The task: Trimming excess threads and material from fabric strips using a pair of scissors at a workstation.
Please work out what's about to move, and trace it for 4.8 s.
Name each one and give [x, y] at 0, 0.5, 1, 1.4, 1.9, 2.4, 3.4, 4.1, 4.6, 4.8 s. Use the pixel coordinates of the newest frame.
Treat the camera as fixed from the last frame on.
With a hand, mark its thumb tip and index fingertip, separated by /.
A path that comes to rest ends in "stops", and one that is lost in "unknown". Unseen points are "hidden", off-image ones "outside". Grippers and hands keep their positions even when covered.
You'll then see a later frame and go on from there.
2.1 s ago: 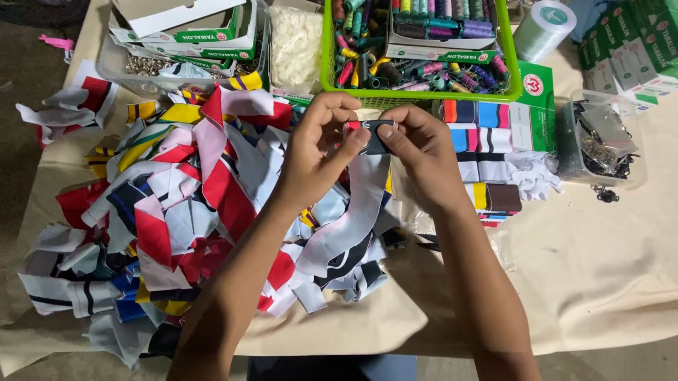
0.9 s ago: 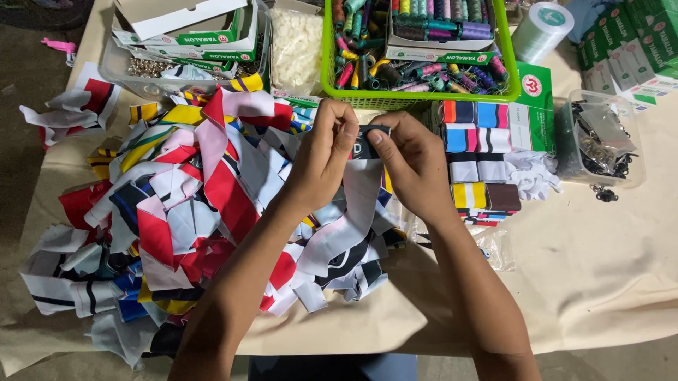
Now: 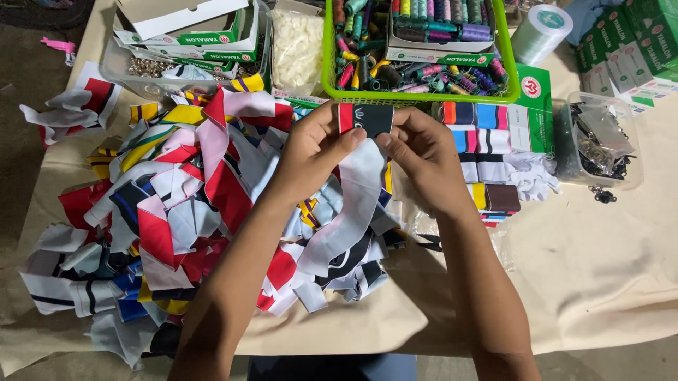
red and black fabric strip with white lettering: [360, 178] [355, 192] [355, 189] [355, 185] [342, 185] [193, 129] [359, 198] stops
left hand: [363, 132]/[369, 122] [343, 134]/[360, 129] [365, 137]/[367, 132] [365, 137]/[371, 133] [344, 127]/[349, 115] [53, 60]/[82, 74] [359, 188]/[361, 182] [349, 180]/[356, 173] [357, 185]/[357, 177] [359, 187]/[357, 177]
right hand: [381, 134]/[373, 126] [391, 140]/[379, 129] [389, 137]/[374, 126] [388, 130]/[387, 102] [339, 172]/[334, 183] [324, 228]/[311, 236] [371, 186]/[367, 195] [370, 180]/[362, 174] [385, 173]/[371, 159] [373, 183]/[365, 186]

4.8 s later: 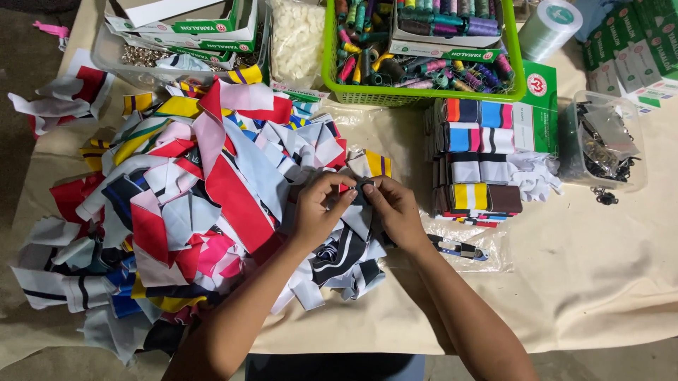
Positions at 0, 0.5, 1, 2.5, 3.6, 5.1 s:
red and black fabric strip with white lettering: [357, 203] [358, 194] [357, 193] [356, 198] [420, 186] [363, 198]
left hand: [355, 191]/[353, 180] [355, 189]/[353, 185] [355, 191]/[355, 184] [356, 191]/[356, 182] [374, 219]/[359, 230] [362, 205]/[360, 190]
right hand: [369, 186]/[361, 189] [366, 188]/[360, 184] [365, 193]/[360, 186] [364, 205]/[375, 156] [479, 166]/[478, 162] [373, 196]/[365, 189]

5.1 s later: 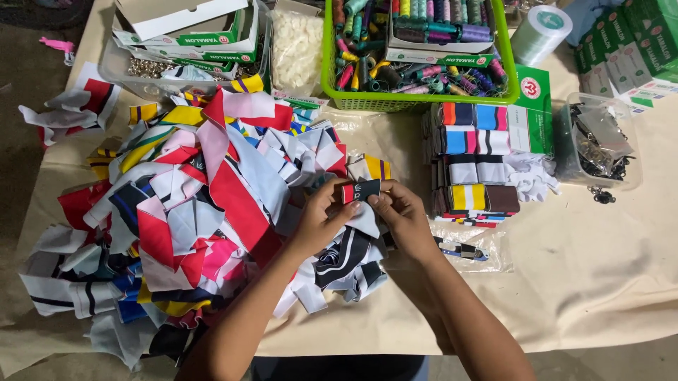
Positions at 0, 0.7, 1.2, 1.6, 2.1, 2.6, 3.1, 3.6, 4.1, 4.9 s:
red and black fabric strip with white lettering: [361, 199] [363, 207] [366, 199] [368, 195] [363, 196] [363, 196] [363, 204] [358, 197] [321, 189] [363, 196]
left hand: [361, 205]/[358, 191] [352, 201]/[353, 192] [356, 202]/[339, 167] [361, 210]/[347, 166] [357, 197]/[359, 193] [361, 201]/[360, 193] [355, 200]/[355, 193] [358, 202]/[355, 182] [303, 168]/[298, 162] [359, 205]/[357, 193]
right hand: [370, 197]/[362, 189] [380, 196]/[367, 185] [375, 193]/[370, 191] [375, 193]/[370, 186] [371, 198]/[366, 192] [369, 196]/[363, 187] [383, 205]/[364, 190] [373, 199]/[366, 192] [343, 222]/[338, 225] [369, 200]/[361, 196]

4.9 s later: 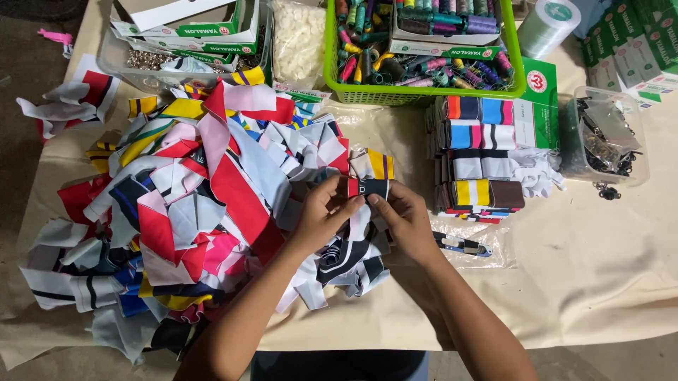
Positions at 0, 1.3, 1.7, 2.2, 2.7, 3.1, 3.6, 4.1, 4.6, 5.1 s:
red and black fabric strip with white lettering: [367, 192] [364, 191] [364, 192] [362, 196] [364, 197] [365, 195] [364, 192] [366, 188] [369, 198] [524, 146]
left hand: [362, 201]/[361, 189] [360, 199]/[361, 192] [356, 196]/[358, 186] [360, 199]/[361, 189] [358, 192]/[361, 189] [360, 193]/[362, 189] [352, 190]/[354, 182] [356, 189]/[354, 180] [360, 195]/[361, 184] [361, 199]/[361, 202]
right hand: [373, 196]/[365, 192] [373, 190]/[365, 186] [374, 194]/[367, 188] [368, 196]/[367, 177] [370, 191]/[365, 187] [372, 186]/[365, 188] [357, 200]/[357, 193] [371, 193]/[371, 185] [376, 193]/[375, 187] [536, 138]/[534, 144]

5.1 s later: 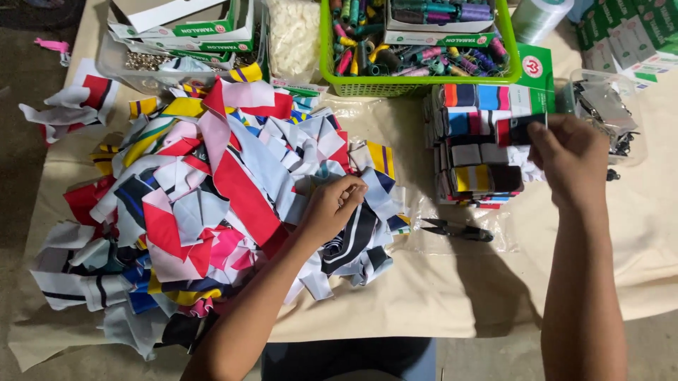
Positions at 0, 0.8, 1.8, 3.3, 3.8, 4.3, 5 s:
red and black fabric strip with white lettering: [521, 130] [491, 94] [484, 99] [495, 97] stops
teal fabric strip with white stripes: hidden hidden hidden [323, 179] [334, 189] [347, 188] [359, 179]
left hand: [363, 189]/[364, 193] [367, 196]/[366, 199] [367, 197]/[365, 198] [362, 197]/[363, 197] [340, 194]/[332, 174] [347, 184]/[332, 192] [330, 171]/[328, 166]
right hand: [533, 122]/[532, 128] [500, 86]/[506, 100] [488, 96]/[481, 91] [385, 191]/[371, 183] [399, 234]/[400, 215] [366, 192]/[357, 194] [391, 171]/[391, 162]

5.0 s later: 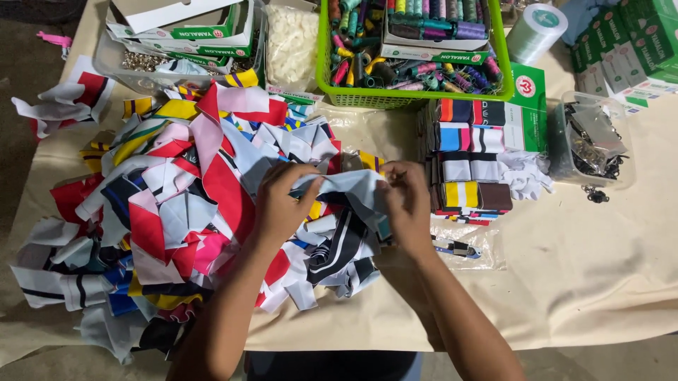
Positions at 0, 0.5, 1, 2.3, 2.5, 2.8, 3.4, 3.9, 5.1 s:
teal fabric strip with white stripes: [350, 187] [360, 193] [374, 202] [355, 181] [352, 182] [345, 176] [347, 162] [324, 155] [338, 153]
black thread snips: [453, 248] [453, 248] [453, 248] [453, 248] [453, 248] [453, 248] [453, 248] hidden [383, 182]
left hand: [321, 177]/[320, 172] [341, 204]/[341, 218] [360, 213]/[351, 206] [350, 132]/[331, 133] [359, 150]/[344, 184] [349, 159]/[348, 175] [347, 179]/[339, 218] [332, 150]/[330, 161] [353, 174]/[352, 168]
right hand: [382, 181]/[382, 171] [356, 192]/[358, 185] [397, 174]/[395, 171] [380, 185]/[340, 189] [393, 171]/[355, 179] [359, 179]/[348, 199] [370, 182]/[360, 183] [410, 240]/[411, 226] [366, 177]/[368, 173]

